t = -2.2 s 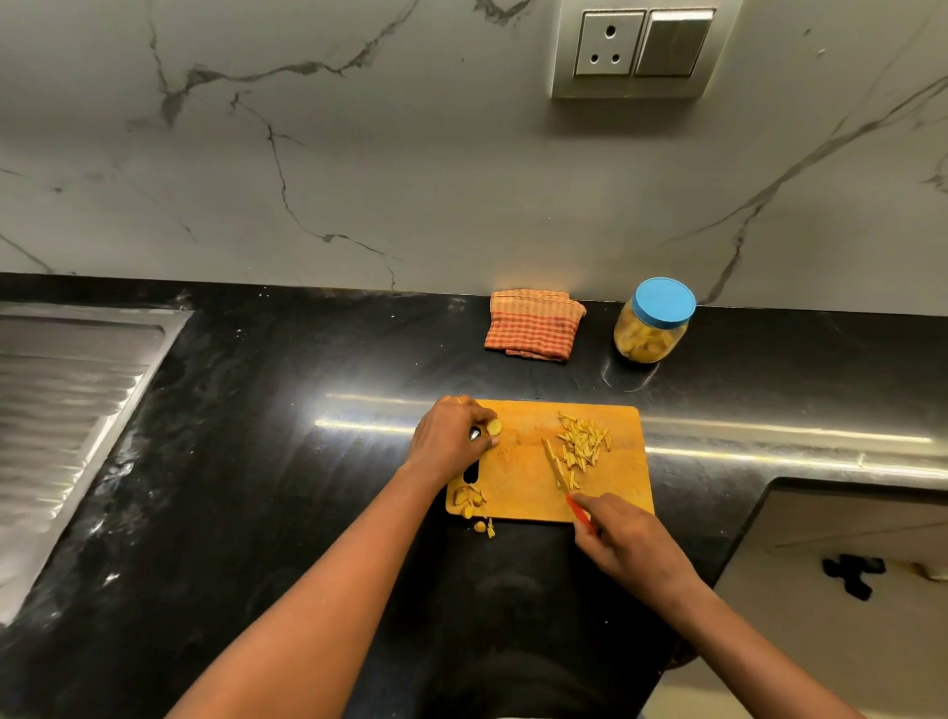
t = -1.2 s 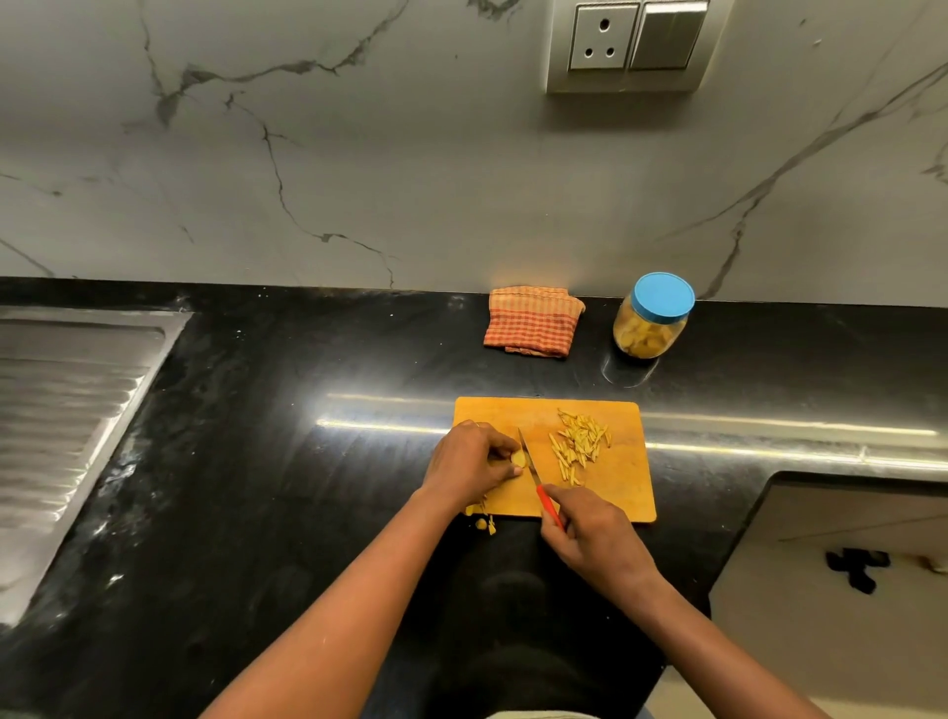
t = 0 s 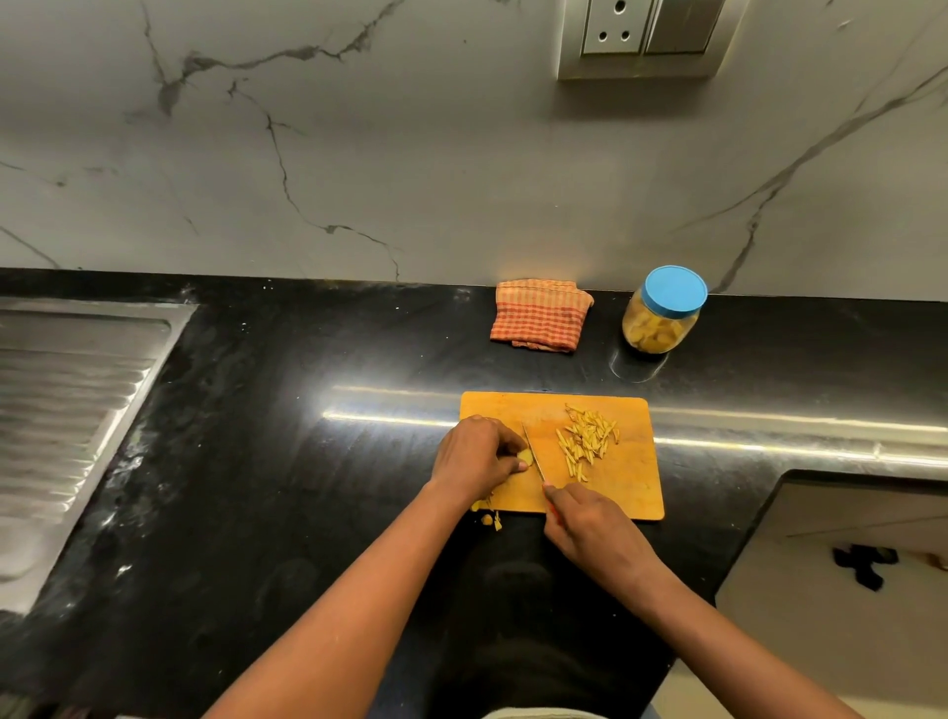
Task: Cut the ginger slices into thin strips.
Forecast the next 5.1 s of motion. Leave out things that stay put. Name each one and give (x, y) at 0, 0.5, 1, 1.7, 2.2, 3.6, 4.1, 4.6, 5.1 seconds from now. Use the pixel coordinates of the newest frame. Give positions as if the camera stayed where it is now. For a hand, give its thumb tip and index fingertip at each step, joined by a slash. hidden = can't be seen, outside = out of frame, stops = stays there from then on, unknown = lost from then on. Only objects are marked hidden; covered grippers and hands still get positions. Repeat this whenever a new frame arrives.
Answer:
knife with red handle: (542, 479) (542, 482) (535, 470) (541, 488) (542, 486) (548, 490) (533, 490) (532, 481) (538, 499)
right hand: (544, 514)/(539, 484) (544, 515)/(539, 485) (535, 494)/(529, 471) (543, 526)/(536, 494) (544, 520)/(539, 489) (550, 532)/(545, 499) (532, 525)/(530, 496) (532, 507)/(525, 484) (540, 525)/(533, 497)

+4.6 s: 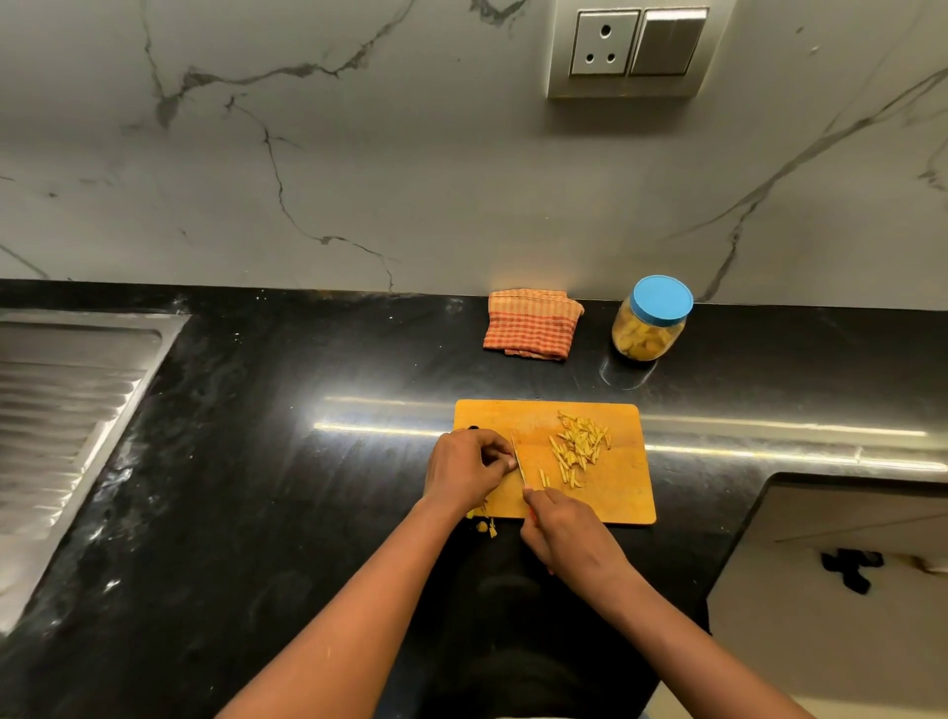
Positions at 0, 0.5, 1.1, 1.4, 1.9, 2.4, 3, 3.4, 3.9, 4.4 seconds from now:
knife with red handle: (526, 486) (532, 506) (535, 500) (528, 491) (526, 486) (524, 484) (519, 472) (527, 490) (535, 489) (522, 514)
left hand: (515, 463)/(513, 455) (513, 463)/(510, 454) (515, 462)/(510, 452) (511, 463)/(509, 451) (510, 468)/(509, 453) (512, 464)/(509, 452) (515, 465)/(512, 454) (515, 466)/(512, 454) (495, 454)/(500, 441) (485, 444)/(489, 434)
right hand: (526, 512)/(519, 489) (534, 530)/(527, 502) (542, 546)/(534, 515) (530, 522)/(526, 496) (526, 514)/(523, 485) (524, 518)/(521, 486) (522, 505)/(518, 484) (530, 527)/(525, 497) (537, 520)/(529, 489) (529, 548)/(520, 520)

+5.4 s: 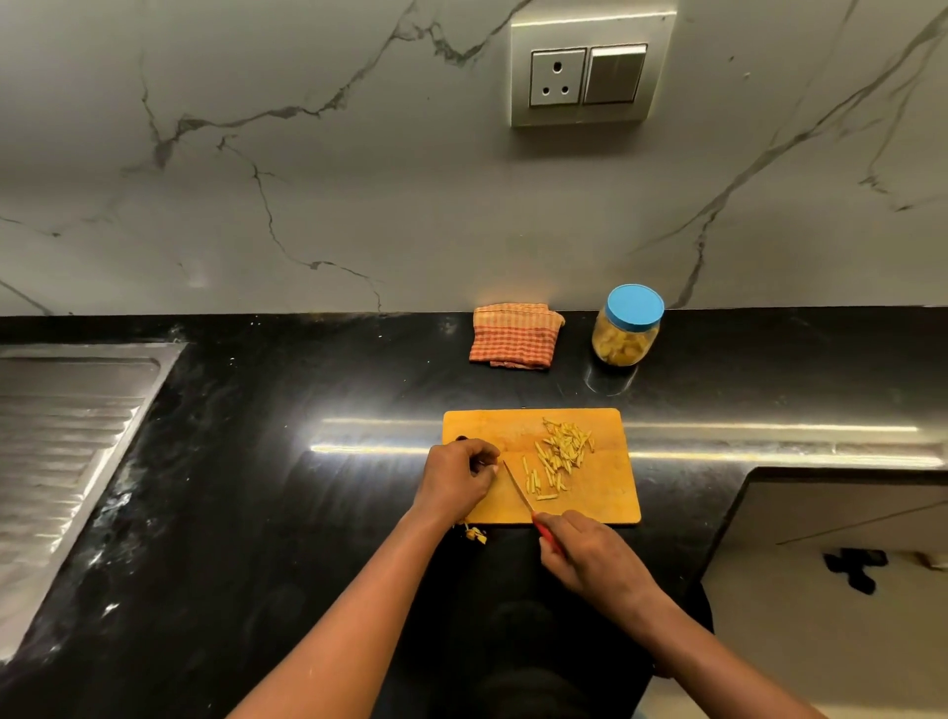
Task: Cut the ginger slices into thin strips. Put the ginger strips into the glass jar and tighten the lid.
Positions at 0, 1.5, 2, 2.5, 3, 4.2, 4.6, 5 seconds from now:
knife with red handle: (532, 513) (501, 456) stops
glass jar: (622, 340) (622, 340) (620, 337) (616, 336) (556, 367) (536, 361) (536, 351) (544, 356)
blue jar lid: (634, 305) (634, 305) (627, 299) (613, 298) (550, 326) (528, 327) (562, 293) (608, 357)
left hand: (492, 467)/(496, 452) (550, 405)/(535, 384) (639, 344)/(606, 296) (643, 353)/(613, 300) (569, 378)/(551, 328) (551, 381)/(523, 326) (552, 385)/(530, 329) (557, 394)/(535, 334)
right hand: (541, 544)/(535, 518) (567, 380)/(579, 369) (607, 319)/(628, 268) (591, 317)/(621, 296) (532, 352)/(553, 320) (525, 357)/(515, 311) (547, 321)/(561, 276) (598, 385)/(622, 354)

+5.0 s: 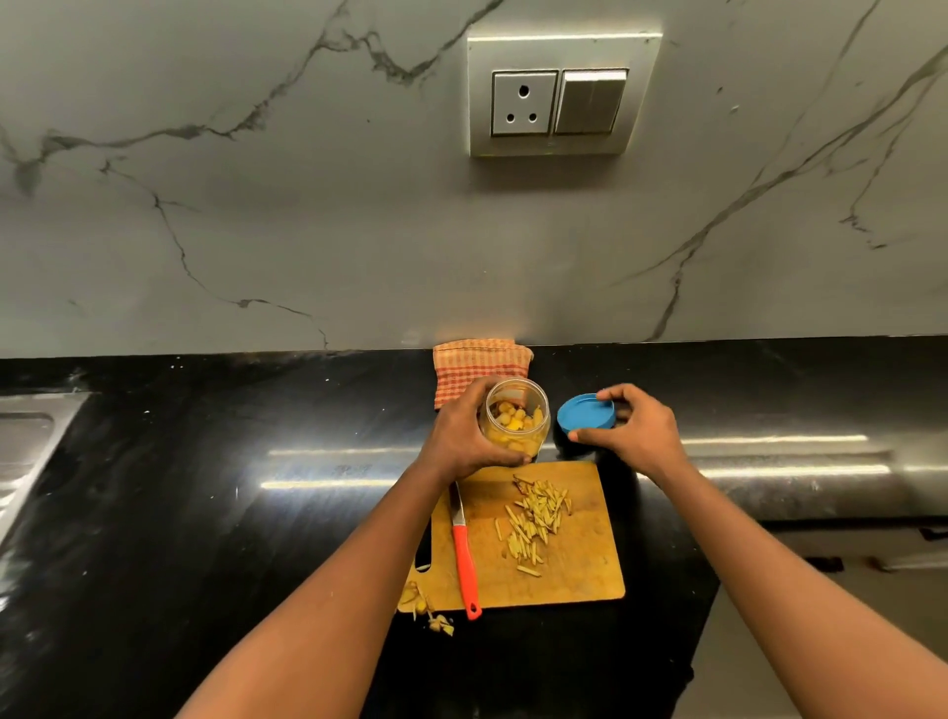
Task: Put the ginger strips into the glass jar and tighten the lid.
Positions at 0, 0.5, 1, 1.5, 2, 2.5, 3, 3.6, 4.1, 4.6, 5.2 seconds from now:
bunch of ginger strips: (535, 517) (535, 517) (530, 523) (527, 528) (533, 521) (530, 439) (527, 386) (519, 421) stops
blue jar lid: (587, 415) (582, 426) (586, 439) stops
left hand: (530, 453)/(504, 382) (530, 457)/(483, 377) (538, 569)/(521, 507) (523, 542)/(519, 508) (516, 530)/(519, 521) (517, 452)/(517, 444) (506, 400)/(513, 396) (508, 394)/(512, 384) (526, 579)/(507, 503) (515, 548)/(521, 512) (520, 545)/(518, 530)
right hand: (574, 438)/(598, 402) (576, 445)/(606, 397) (528, 542)/(520, 480) (520, 538)/(515, 504) (522, 537)/(521, 516) (524, 460)/(529, 440) (521, 400)/(524, 388) (536, 386)/(524, 376) (551, 583)/(549, 477) (530, 546)/(526, 515) (518, 553)/(522, 534)

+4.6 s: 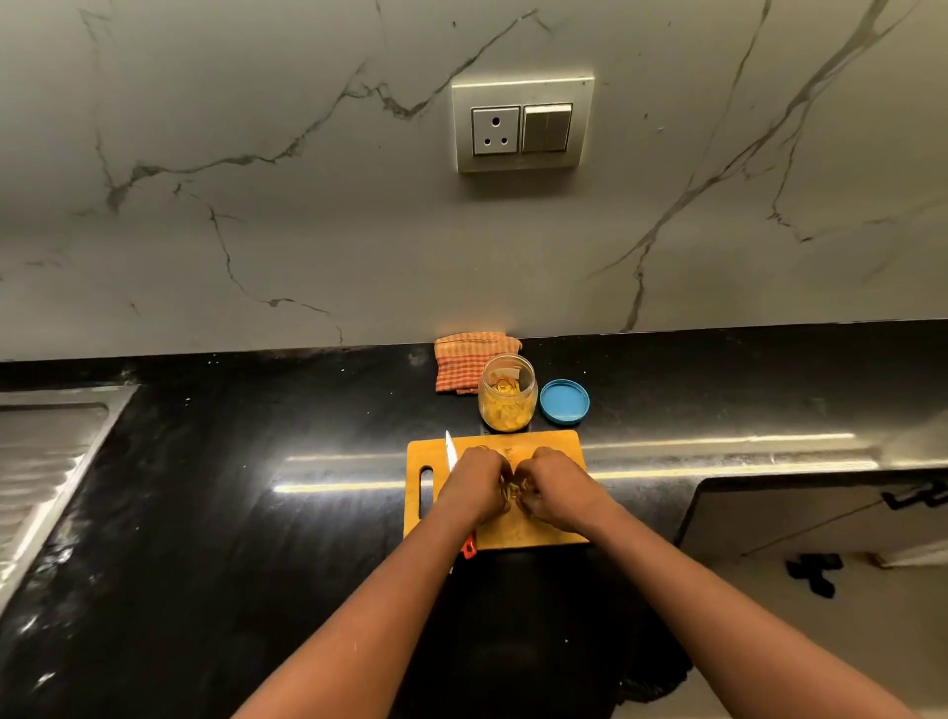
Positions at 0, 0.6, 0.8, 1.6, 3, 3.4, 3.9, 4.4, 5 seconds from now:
left hand: (505, 500)/(511, 472) (509, 496)/(507, 485) (509, 496)/(509, 488) (499, 378)/(500, 371) (515, 500)/(498, 485) (501, 491)/(504, 480) (507, 492)/(501, 482) (495, 451)/(496, 443) (501, 369)/(498, 365)
right hand: (517, 497)/(515, 474) (508, 503)/(511, 488) (514, 501)/(516, 492) (510, 369)/(511, 363) (551, 465)/(531, 453) (520, 503)/(515, 484) (517, 493)/(502, 473) (517, 498)/(518, 488) (534, 414)/(534, 408)

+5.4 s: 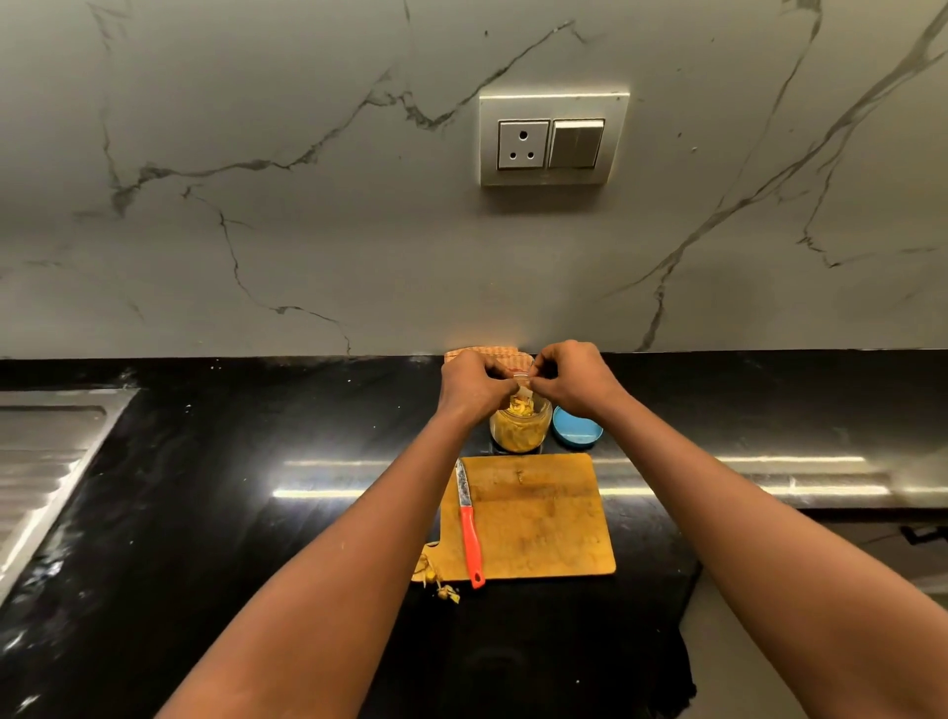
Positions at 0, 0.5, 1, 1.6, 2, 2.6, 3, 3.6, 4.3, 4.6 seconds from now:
blue jar lid: (576, 427) (576, 427) (576, 427) (576, 427) (576, 427) (576, 427) (576, 419) (566, 410) (528, 389) (525, 392)
left hand: (515, 385)/(512, 383) (500, 392)/(507, 381) (489, 473)/(494, 465) (487, 467)/(498, 460) (487, 452)/(491, 444) (519, 439)/(486, 379) (535, 441)/(500, 380) stops
right hand: (534, 381)/(535, 379) (534, 397)/(533, 390) (515, 476)/(515, 460) (518, 469)/(516, 470) (511, 430)/(511, 426) (524, 383)/(518, 377) (582, 420)/(567, 385) (570, 435)/(557, 390) (524, 428)/(540, 395) (526, 424)/(502, 369)

